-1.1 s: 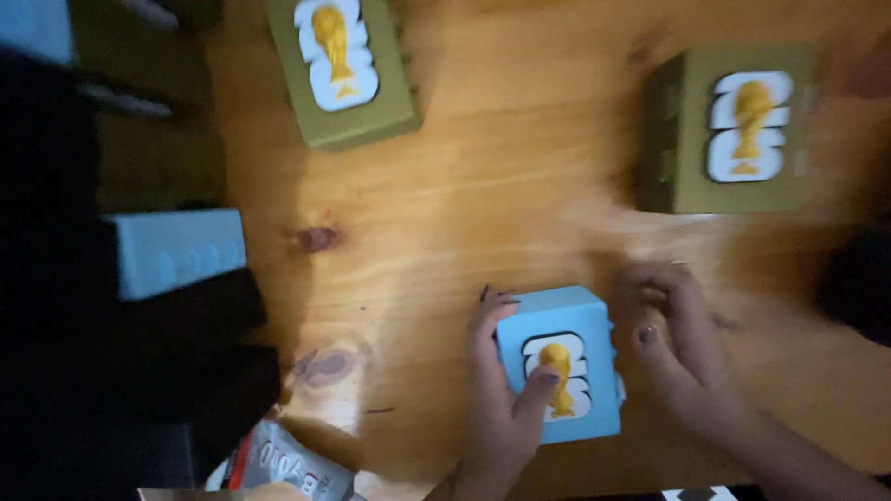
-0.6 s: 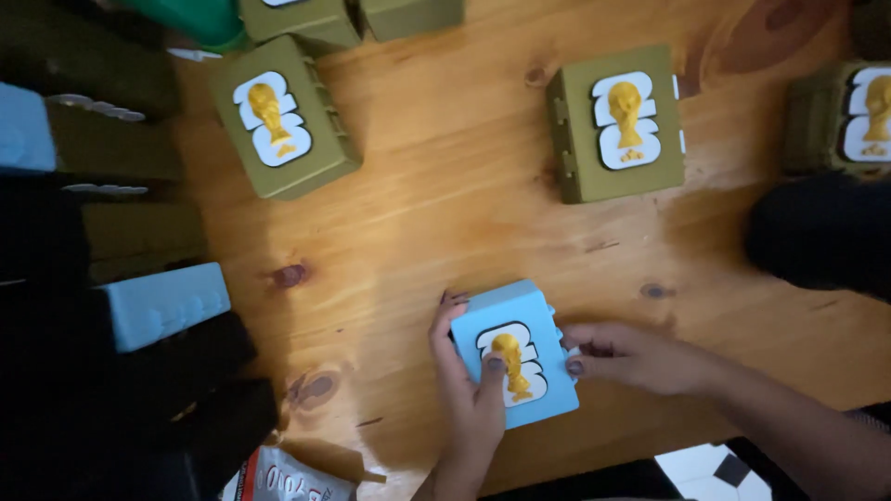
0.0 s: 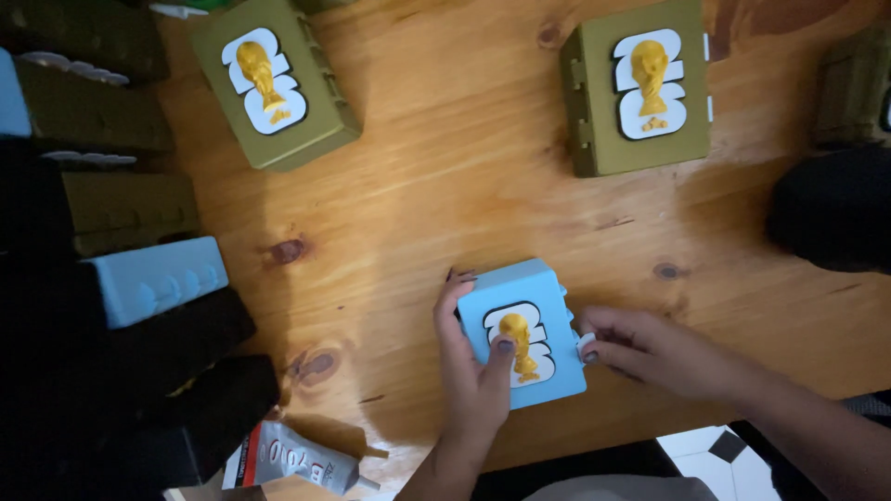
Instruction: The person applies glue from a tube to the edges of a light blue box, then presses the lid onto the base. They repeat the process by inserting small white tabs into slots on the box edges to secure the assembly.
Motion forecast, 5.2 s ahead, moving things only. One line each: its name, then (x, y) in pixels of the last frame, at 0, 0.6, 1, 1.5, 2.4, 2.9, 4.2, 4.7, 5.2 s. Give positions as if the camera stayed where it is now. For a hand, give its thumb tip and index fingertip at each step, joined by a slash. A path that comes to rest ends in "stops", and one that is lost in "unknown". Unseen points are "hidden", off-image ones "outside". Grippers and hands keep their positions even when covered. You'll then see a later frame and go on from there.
light blue box with trophy emblem: (521, 337) (520, 333) (515, 329) (521, 334) (710, 425) (635, 387) (655, 368) (655, 367) (635, 357)
small white latch tab: (586, 342) (586, 348) (583, 348) (580, 345) outside hidden (543, 321) (543, 326) (550, 324)
left hand: (511, 335)/(473, 284) (520, 333)/(477, 281) (514, 330)/(474, 283) (528, 337)/(479, 284) outside/(686, 477) (535, 371)/(535, 355) (537, 327)/(528, 315) (538, 332)/(529, 323) (539, 334)/(538, 330)
right hand: (590, 352)/(600, 363) (596, 360)/(615, 378) (599, 358)/(612, 377) (593, 355)/(599, 370) outside/(659, 495) (586, 421)/(676, 314) (607, 308)/(601, 287) (608, 307)/(598, 289) (602, 319)/(598, 289)

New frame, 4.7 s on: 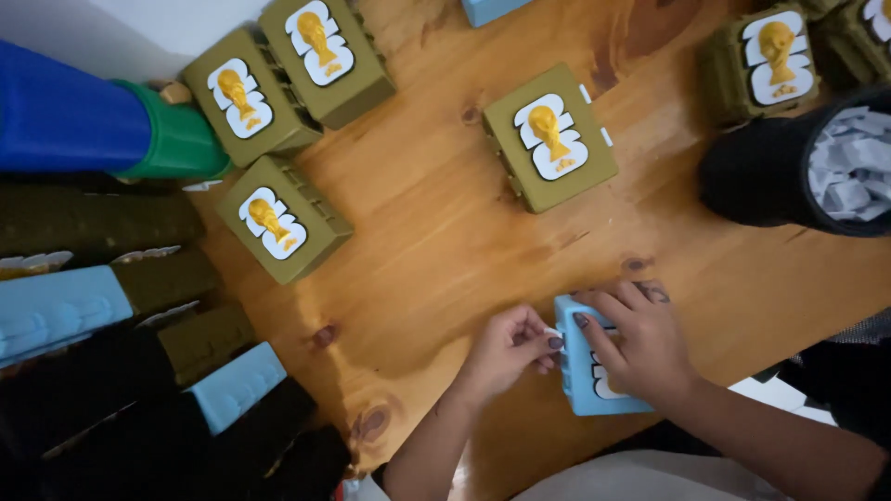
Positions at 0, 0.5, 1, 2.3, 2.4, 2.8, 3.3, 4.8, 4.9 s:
light blue box with trophy emblem: (606, 355) (594, 350) (590, 336) (614, 339) (616, 342) (618, 344) (623, 335) (605, 346) (601, 346)
small white latch tab: (553, 335) (549, 335) (551, 337) (557, 334) (555, 334) (553, 338) (557, 333) (567, 354) (572, 355)
left hand: (555, 340)/(547, 334) (547, 343)/(546, 339) (546, 340)/(543, 341) (560, 338)/(550, 343) (563, 340)/(550, 351) (553, 343)/(558, 363) (554, 339)/(547, 365) (561, 357)/(553, 344) (564, 356)/(558, 354)
right hand: (579, 313)/(572, 301) (582, 323)/(575, 300) (579, 321)/(572, 295) (588, 317)/(583, 293) (590, 316)/(584, 295) (591, 319)/(584, 295) (589, 311)/(584, 292) (593, 333)/(576, 307) (596, 333)/(580, 305)

